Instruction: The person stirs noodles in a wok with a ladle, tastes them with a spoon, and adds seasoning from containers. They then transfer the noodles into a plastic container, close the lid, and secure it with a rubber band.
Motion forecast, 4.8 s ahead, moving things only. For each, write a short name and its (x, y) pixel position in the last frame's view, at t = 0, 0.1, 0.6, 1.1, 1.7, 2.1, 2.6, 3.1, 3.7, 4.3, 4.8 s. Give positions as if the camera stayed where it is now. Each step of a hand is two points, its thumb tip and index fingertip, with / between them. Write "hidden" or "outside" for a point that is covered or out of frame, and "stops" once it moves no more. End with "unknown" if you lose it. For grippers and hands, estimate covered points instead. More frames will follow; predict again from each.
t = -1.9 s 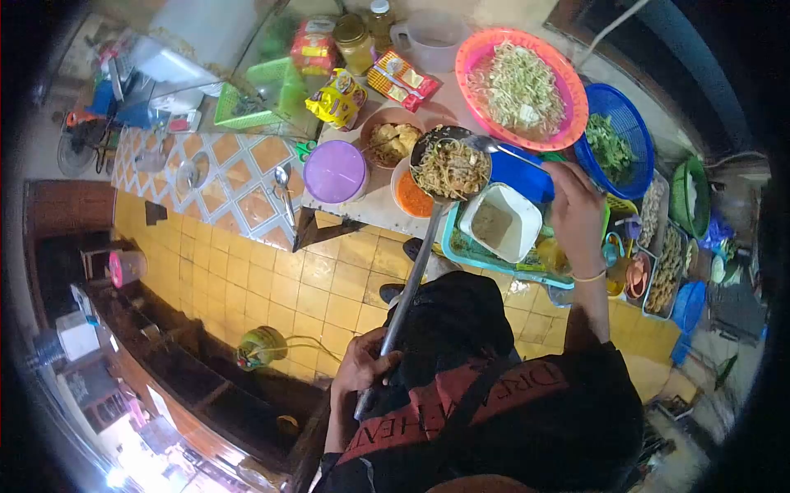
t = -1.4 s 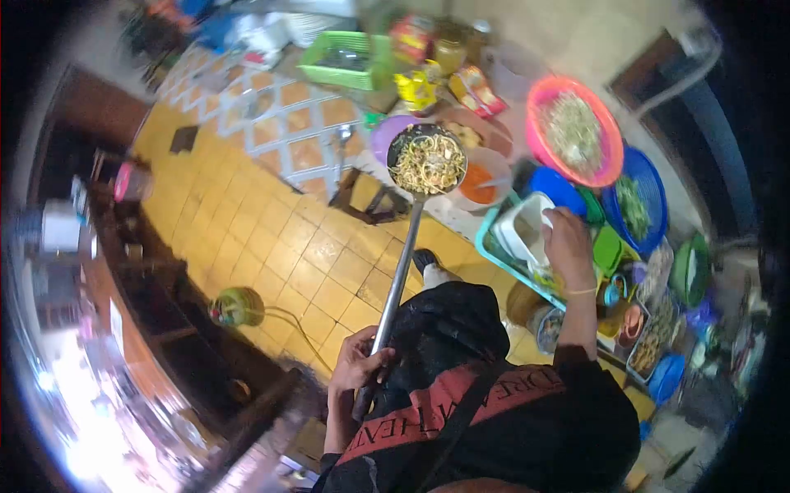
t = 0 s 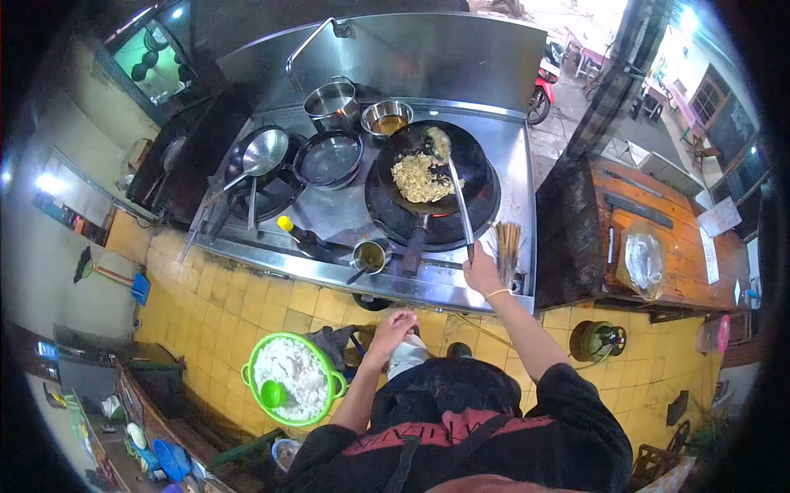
long metal ladle: (459, 195) (442, 200) (430, 188) (442, 202) (453, 215) (446, 203) (444, 201) (448, 213) (450, 202) (447, 205) (467, 211)
black wok with handle: (430, 169) (430, 169) (424, 162) (417, 180) (422, 181) (422, 175) (418, 177) (418, 180) (430, 163) (424, 178) (427, 180)
stir-fried noodles: (421, 179) (419, 180) (398, 167) (404, 169) (418, 181) (419, 170) (417, 173) (419, 174) (425, 166) (418, 192) (429, 173)
left hand: (414, 317)/(415, 316) (404, 303)/(405, 304) (420, 262)/(415, 267) (446, 240)/(445, 246) (428, 249)/(427, 255) (430, 257)/(429, 258) (438, 239)/(438, 245) (440, 272)/(438, 281) (425, 250)/(421, 249) (428, 231)/(428, 239) (427, 247)/(426, 256)
right hand: (469, 262)/(471, 252) (466, 266)/(473, 245) (474, 251)/(474, 235) (497, 252)/(495, 231) (504, 270)/(505, 249) (471, 245)/(475, 243) (483, 242)/(489, 230) (504, 266)/(493, 243) (474, 233)/(482, 233) (509, 252)/(501, 232) (512, 262)/(502, 238)

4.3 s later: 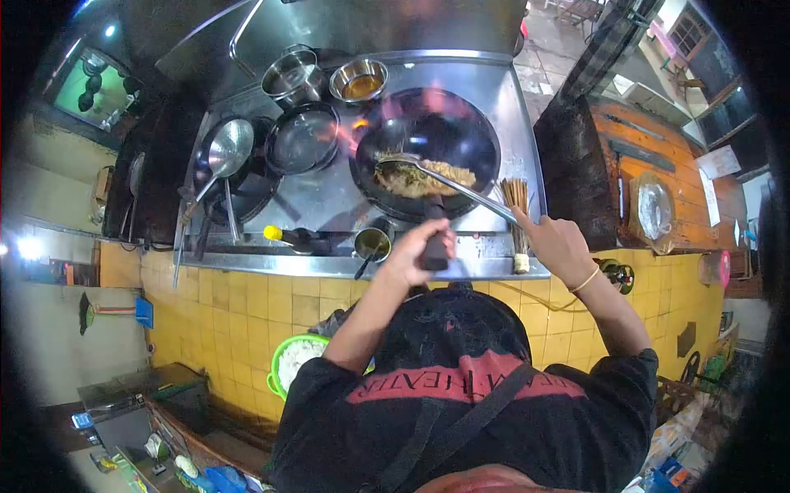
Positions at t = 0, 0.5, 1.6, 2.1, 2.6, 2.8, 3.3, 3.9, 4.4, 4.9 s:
long metal ladle: (458, 186) (478, 185) (457, 192) (486, 170) (465, 149) (451, 174) (458, 193) (467, 151) (450, 167) (462, 190)
black wok with handle: (426, 157) (428, 156) (424, 157) (434, 165) (422, 131) (420, 158) (426, 171) (425, 134) (421, 131) (425, 162)
stir-fried noodles: (423, 177) (430, 148) (423, 168) (432, 138) (420, 134) (413, 145) (424, 158) (426, 144) (418, 143) (424, 149)
left hand: (441, 221)/(442, 229) (439, 231)/(440, 242) (438, 237)/(438, 243) (453, 278)/(453, 288) (433, 225)/(429, 225) (449, 221)/(450, 229) (467, 270)/(467, 280) (434, 227)/(430, 228) (436, 225)/(432, 229) (453, 254)/(451, 259)
right hand: (535, 234)/(523, 212) (535, 238)/(521, 212) (537, 239)/(518, 216) (540, 224)/(529, 203) (482, 187)/(491, 189) (492, 204)/(489, 190) (525, 241)/(507, 216) (508, 211)/(507, 183) (481, 222)/(476, 198) (520, 239)/(512, 211)

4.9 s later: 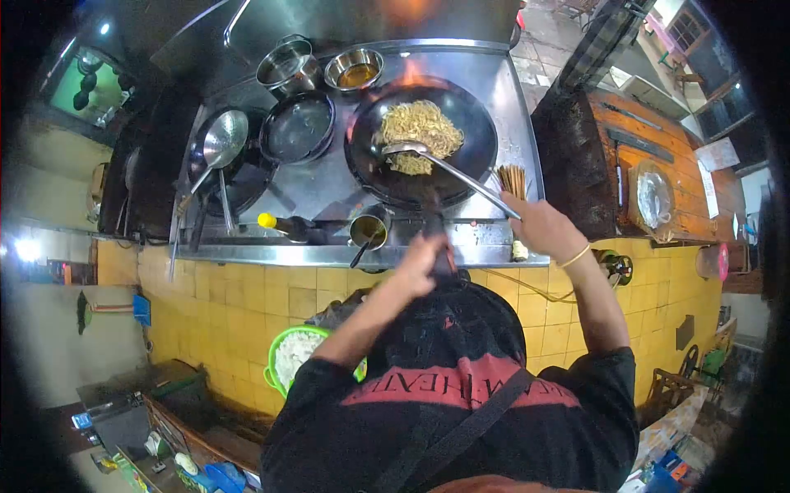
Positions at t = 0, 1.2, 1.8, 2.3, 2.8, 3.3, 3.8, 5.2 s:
long metal ladle: (459, 174) (458, 175) (457, 188) (461, 169) (442, 155) (440, 176) (455, 190) (664, 408)
black wok with handle: (421, 144) (425, 149) (421, 150) (416, 146) (414, 117) (415, 117) outside outside
stir-fried noodles: (420, 132) (421, 136) (420, 147) (416, 133) (410, 129) (400, 126) (417, 128) (677, 416)
left hand: (450, 239)/(448, 244) (456, 255)/(453, 262) (429, 215)/(428, 224) (438, 265)/(435, 265) (423, 212)/(417, 213) (419, 220)/(414, 217) (421, 279)/(422, 282) (648, 407)/(647, 404)
right hand: (519, 223)/(510, 195) (499, 235)/(497, 208) (497, 238)/(490, 216) (503, 230)/(499, 204) (468, 213)/(469, 186) (444, 219)/(444, 216) (471, 239)/(464, 245) (547, 483)/(539, 482)

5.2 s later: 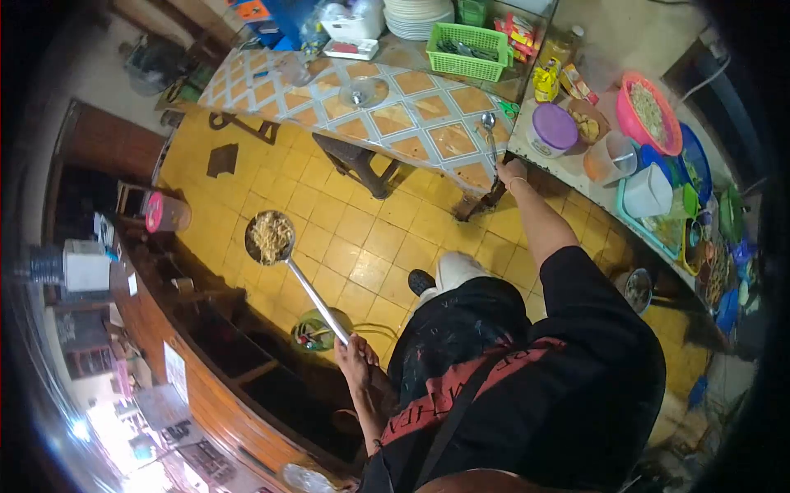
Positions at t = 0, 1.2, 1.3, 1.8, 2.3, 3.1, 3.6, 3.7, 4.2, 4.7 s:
long metal ladle: (307, 287) (441, 102) (442, 102) (454, 120) (453, 120) (459, 118) (458, 117) (460, 118) (462, 108) (460, 102)
metal tablespoon: (491, 137) (532, 72) (530, 65) (526, 89) (523, 105) (545, 108) (580, 62) (584, 53) (588, 16) (618, 34)
stir-fried noodles: (269, 235) (488, 60) (494, 63) (517, 91) (515, 94) (516, 93) (520, 96) (519, 97) (515, 83) (508, 73)
left hand: (353, 336)/(354, 341) (384, 150)/(384, 148) (381, 146)/(381, 144) (383, 146)/(386, 146) (385, 143)/(393, 137) (390, 138)/(393, 141) (384, 137)/(388, 138) (385, 139)/(389, 140) (401, 136)/(406, 136) (408, 135)/(410, 134)
right hand: (498, 163)/(506, 170) (557, 84)/(552, 85) (553, 84)/(551, 84) (531, 108)/(532, 108) (535, 127)/(533, 127) (572, 142)/(565, 138) (644, 119)/(629, 106) (660, 112)/(644, 97) (685, 75)/(664, 66) (698, 88)/(678, 81)

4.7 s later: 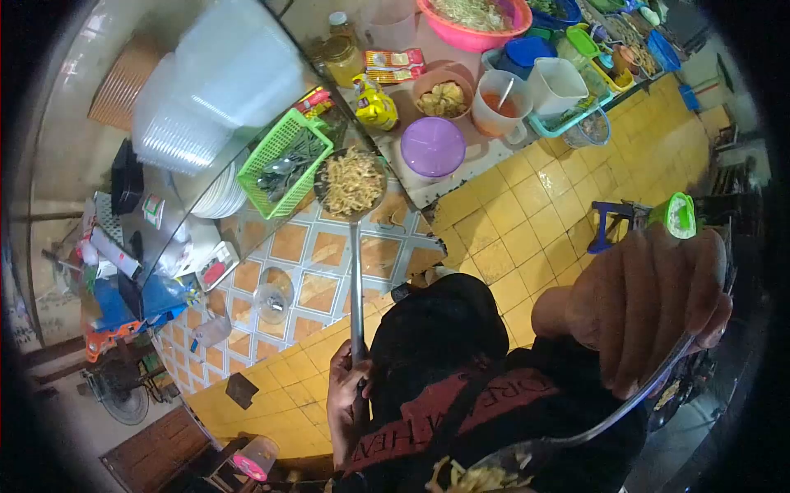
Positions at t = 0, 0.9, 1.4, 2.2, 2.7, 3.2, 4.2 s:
long metal ladle: (355, 271) (355, 314) (433, 429) (621, 425) hidden hidden hidden
metal tablespoon: (586, 434) (425, 207) hidden hidden hidden (406, 273) hidden
stir-fried noodles: (351, 181) (320, 254) (351, 385) (624, 427) (650, 401) hidden hidden
left hand: (369, 362)/(366, 354) (403, 385)/(399, 381) (493, 424)/(483, 419) (614, 411)/(615, 408) (638, 413)/(638, 411) (524, 470)/(519, 469) unknown
right hand: (729, 299)/(695, 319) (451, 205)/(449, 203) (405, 242)/(406, 236) (433, 389)/(426, 392) (392, 289)/(391, 283) (415, 339)/(400, 325) (115, 116)/(97, 93)

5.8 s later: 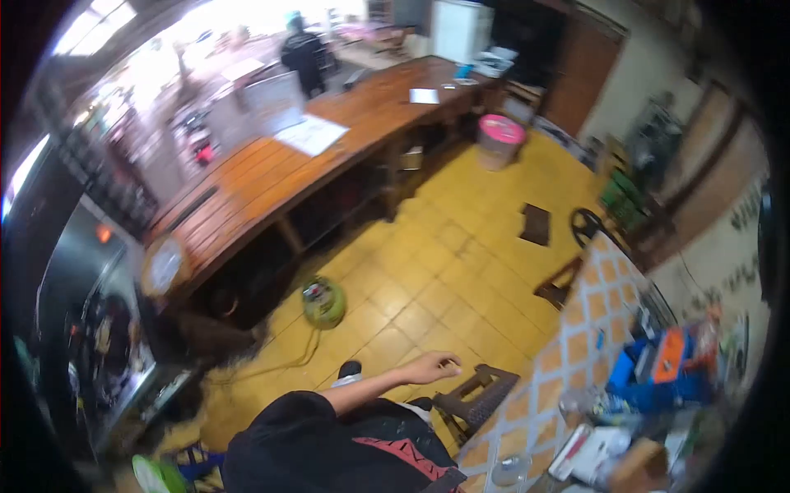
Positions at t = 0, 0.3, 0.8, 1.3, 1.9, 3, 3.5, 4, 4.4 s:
long metal ladle: hidden hidden hidden (109, 333) (109, 333) (98, 340) (91, 329) (91, 350) (80, 352)
black wok with handle: (109, 339) (109, 339) (109, 339) (109, 339) (109, 339) (109, 339) (109, 339) (104, 326) (87, 343)
stir-fried noodles: hidden (103, 334) (103, 334) (103, 334) (103, 334) (102, 335) (101, 339) (104, 340) (93, 352)
brown plastic food container: hidden (376, 327) (248, 210) stops
left hand: (456, 372)/(456, 364) (357, 330)/(360, 325) (242, 220)/(239, 234) (124, 360)/(126, 341) unknown
right hand: (583, 471)/(590, 466) (379, 362)/(371, 353) (375, 365)/(383, 347) (361, 354)/(361, 339) (218, 405)/(218, 392) (112, 353)/(114, 350) (106, 350)/(105, 342) (104, 366)/(104, 356) (90, 358)/(90, 352)

